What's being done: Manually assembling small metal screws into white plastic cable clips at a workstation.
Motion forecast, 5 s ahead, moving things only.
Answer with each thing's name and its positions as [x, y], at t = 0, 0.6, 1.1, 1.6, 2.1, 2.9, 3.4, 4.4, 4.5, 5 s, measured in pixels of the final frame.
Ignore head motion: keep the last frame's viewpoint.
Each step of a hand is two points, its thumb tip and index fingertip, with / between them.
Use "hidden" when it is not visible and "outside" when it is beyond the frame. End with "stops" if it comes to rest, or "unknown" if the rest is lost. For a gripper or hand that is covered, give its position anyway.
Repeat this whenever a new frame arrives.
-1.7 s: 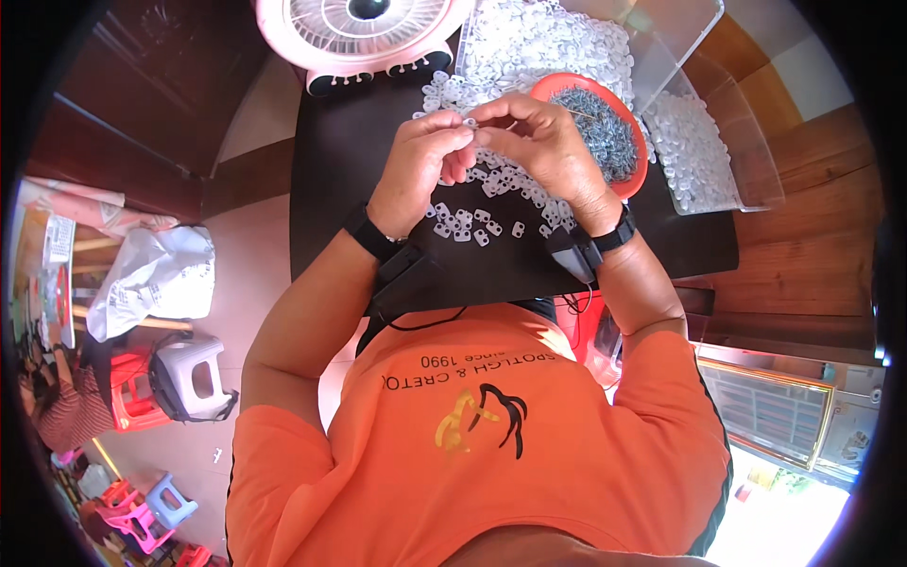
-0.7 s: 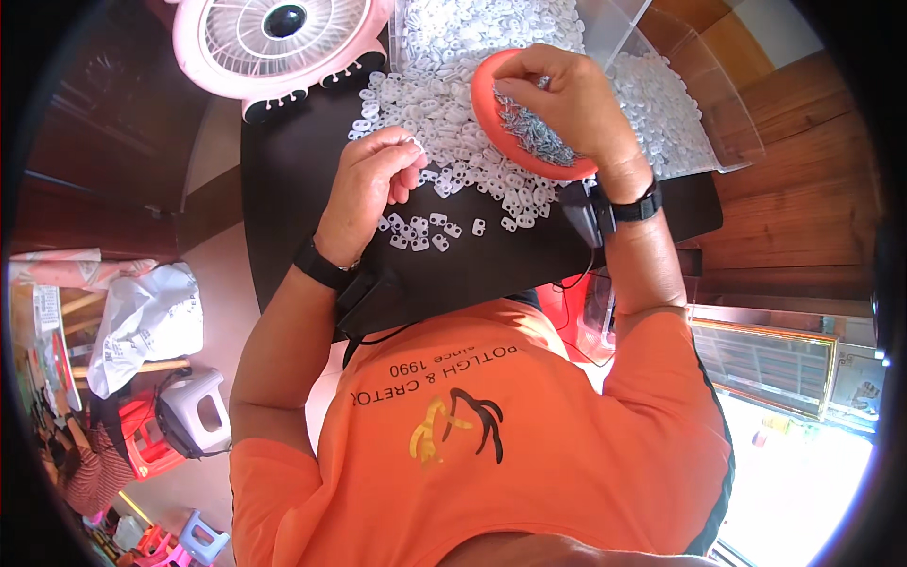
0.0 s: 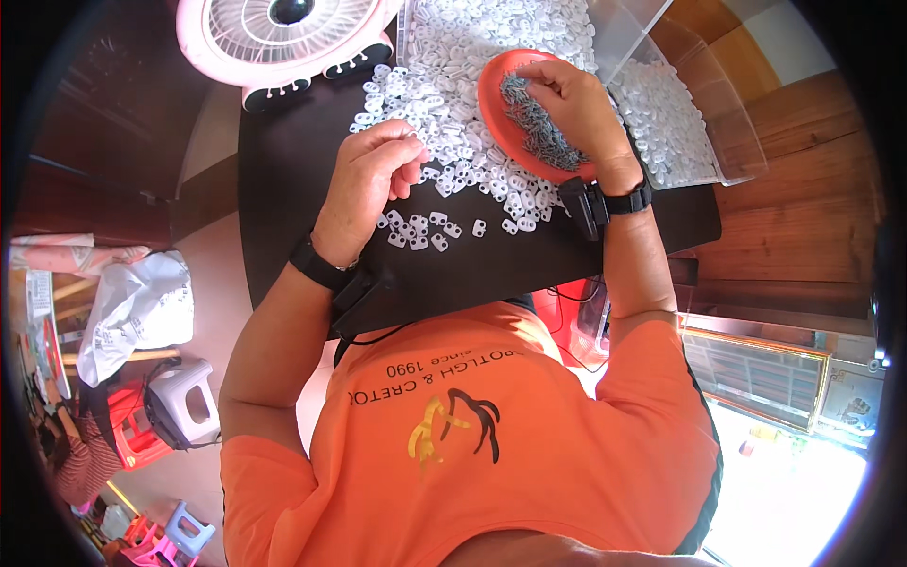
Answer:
white plastic clip base: [414, 135] [424, 144] [442, 162] [443, 163] [440, 159] [439, 158] [437, 155] [428, 146] [393, 123] [381, 120]
left hand: [415, 139]/[422, 164] [422, 147]/[430, 174] [443, 166]/[443, 185] [443, 168]/[443, 188] [440, 164]/[444, 186] [441, 163]/[442, 185] [437, 157]/[441, 179] [426, 147]/[430, 171] [394, 130]/[405, 151] [375, 124]/[394, 134]
right hand: [531, 87]/[527, 79] [534, 98]/[529, 88] [468, 156]/[460, 144] [461, 160]/[458, 150] [458, 162]/[454, 151] [454, 162]/[446, 155] [453, 163]/[440, 152] [454, 152]/[457, 147] [461, 147]/[458, 135] [456, 161]/[447, 146]

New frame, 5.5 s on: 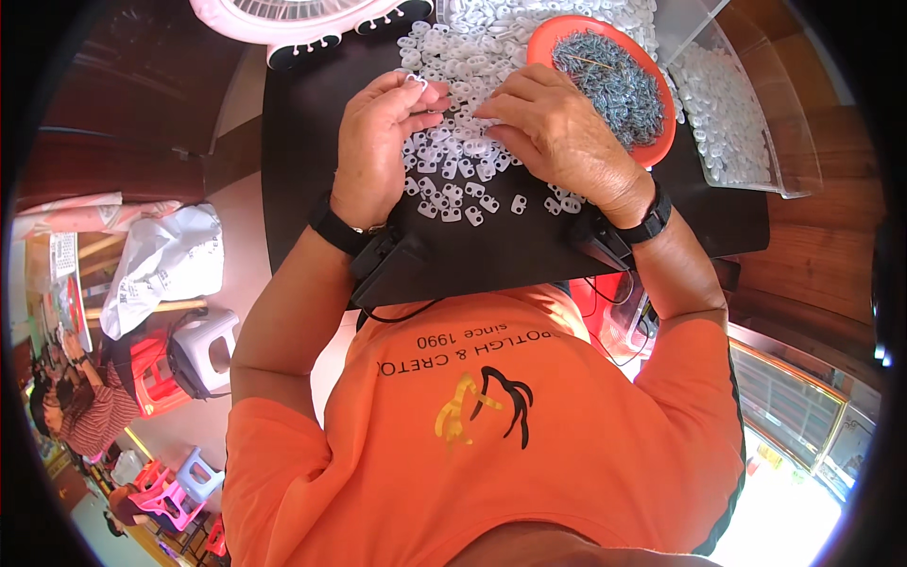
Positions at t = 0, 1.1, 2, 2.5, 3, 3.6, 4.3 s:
white plastic clip base: [417, 81] [460, 103] [459, 106] [465, 113] [466, 114] [475, 115] [474, 114]
white oval plastic clip cover: [483, 123] [499, 91] [487, 105] [485, 98] [479, 102] [478, 111] [476, 111]
left hand: [412, 82]/[433, 94] [451, 104]/[472, 121] [448, 106]/[477, 119] [459, 113]/[475, 133] [461, 115]/[475, 133] [463, 114]/[483, 126] [464, 117]/[480, 133]
right hand: [502, 132]/[492, 114] [512, 93]/[497, 77] [500, 112]/[494, 97] [503, 106]/[489, 89] [494, 116]/[486, 94] [479, 136]/[487, 104] [489, 135]/[481, 102]

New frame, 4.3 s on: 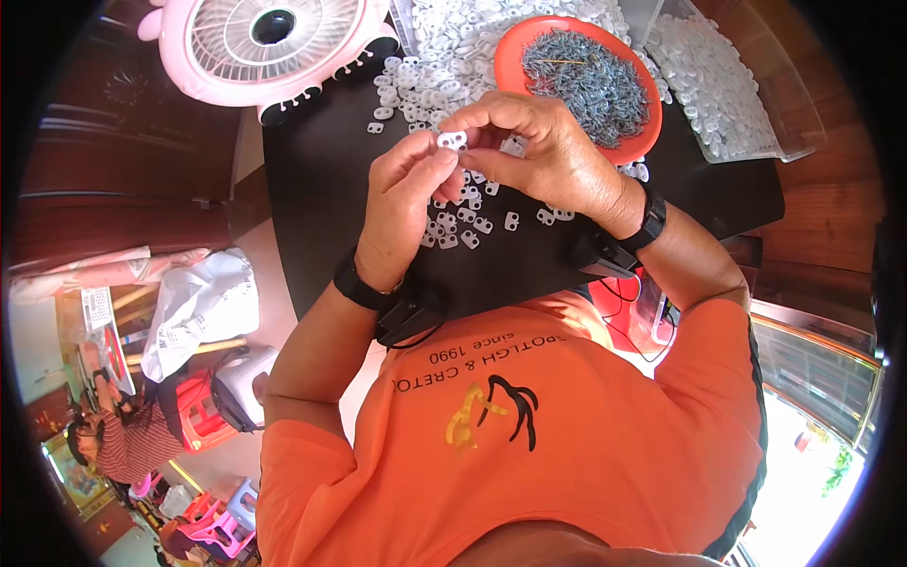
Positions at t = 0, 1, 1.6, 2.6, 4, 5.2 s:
white plastic clip base: [451, 143] [444, 142] [445, 142] [454, 151] [468, 173] [470, 131]
white oval plastic clip cover: [452, 140] [445, 139] [446, 139] [455, 148] [470, 170] [472, 128]
left hand: [442, 148]/[463, 160] [434, 144]/[444, 165] [436, 146]/[449, 166] [440, 154]/[451, 173] [450, 173]/[474, 189] [430, 147]/[446, 178]
right hand: [467, 161]/[453, 132] [464, 159]/[471, 160] [460, 158]/[459, 148] [462, 173]/[446, 137] [473, 200]/[466, 166] [482, 145]/[480, 119]

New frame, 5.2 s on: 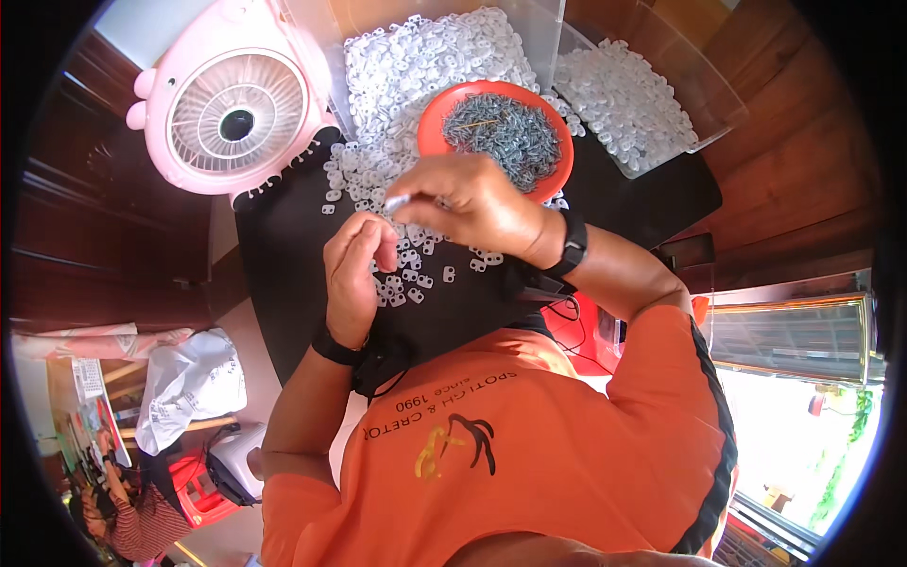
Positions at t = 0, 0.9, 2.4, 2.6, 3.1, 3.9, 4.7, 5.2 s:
white plastic clip base: hidden hidden hidden hidden hidden [374, 194] [371, 216] [374, 210]
left hand: [368, 222]/[386, 245] [307, 192]/[312, 175] [284, 187]/[304, 176] [289, 187]/[309, 177] [313, 189]/[331, 189] [361, 209]/[377, 209] [375, 220]/[381, 226] [371, 216]/[381, 229]
right hand: [408, 214]/[401, 193] [365, 166]/[345, 161] [362, 222]/[351, 218] [372, 222]/[365, 214] [392, 192]/[385, 182] [385, 191]/[374, 188] [374, 207]/[376, 207] [441, 133]/[441, 125]

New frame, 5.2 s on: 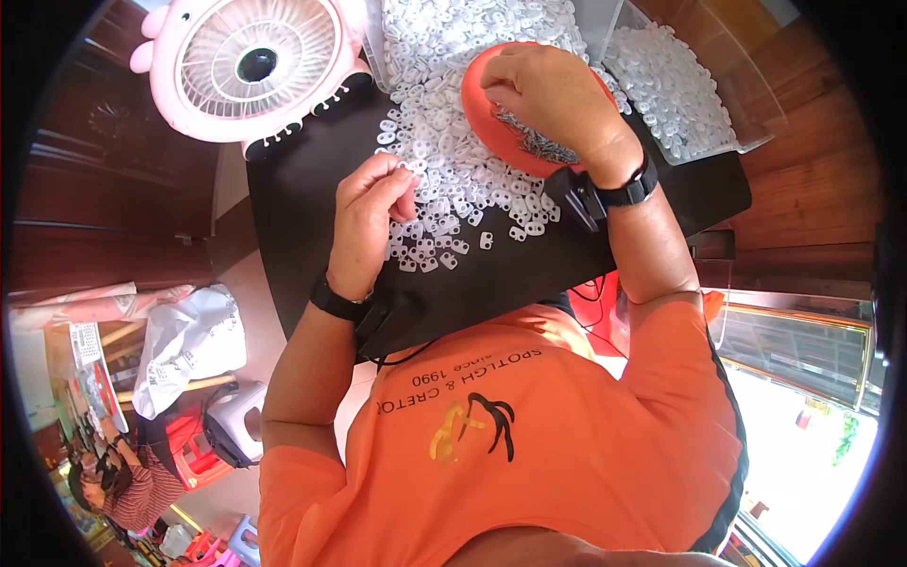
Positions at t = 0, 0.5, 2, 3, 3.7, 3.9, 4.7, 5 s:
white plastic clip base: [410, 166] [398, 163] hidden [408, 168] [414, 172] [415, 173] [350, 148] [350, 148]
small metal screw: hidden hidden hidden [415, 158] [418, 162] [416, 164] [354, 138] [353, 138]
right hand: [490, 91]/[489, 83] [501, 98]/[505, 98] [504, 83]/[518, 83] [428, 166]/[426, 164] [435, 167]/[434, 161] [435, 168]/[435, 162] [434, 189]/[434, 184] [447, 163]/[438, 156]

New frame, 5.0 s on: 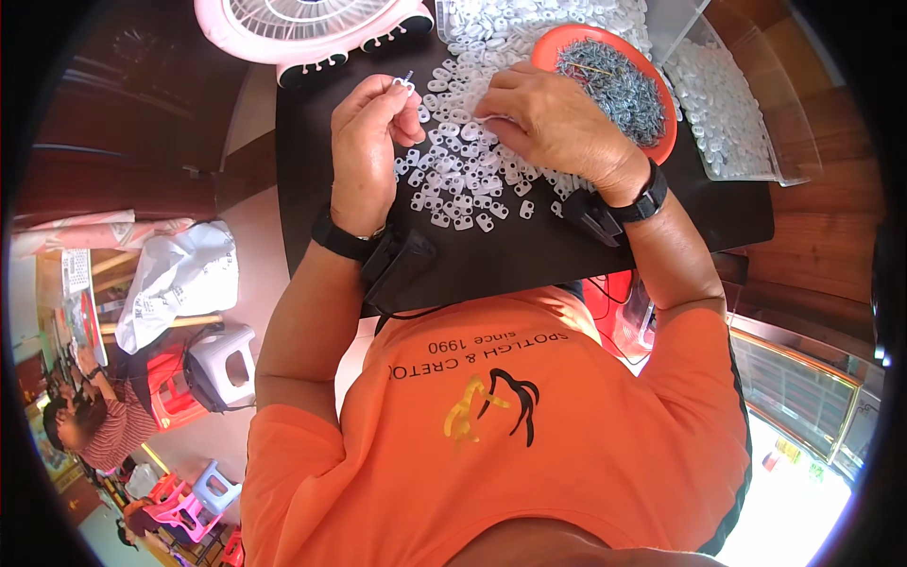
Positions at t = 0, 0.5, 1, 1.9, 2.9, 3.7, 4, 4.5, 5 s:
white plastic clip base: [404, 85] [412, 88] [431, 96] [441, 104] [444, 104] [446, 106] [447, 109] [454, 112] [457, 117]
white oval plastic clip cover: hidden hidden [459, 107] [467, 115] [465, 89] [458, 101] [454, 104] [454, 109] [459, 114]
left hand: [397, 87]/[416, 100] [408, 89]/[425, 104] [421, 95]/[443, 111] [430, 104]/[452, 120] [441, 105]/[456, 121] [451, 116]/[458, 131] [449, 119]/[459, 131] [444, 117]/[460, 128] [439, 110]/[464, 118]
right hand: [500, 123]/[493, 114] [468, 129]/[457, 119] [473, 119]/[454, 95] [479, 119]/[463, 105] [479, 100]/[462, 81] [473, 108]/[460, 95] [468, 117]/[455, 101] [464, 133]/[451, 101] [464, 132]/[457, 103]

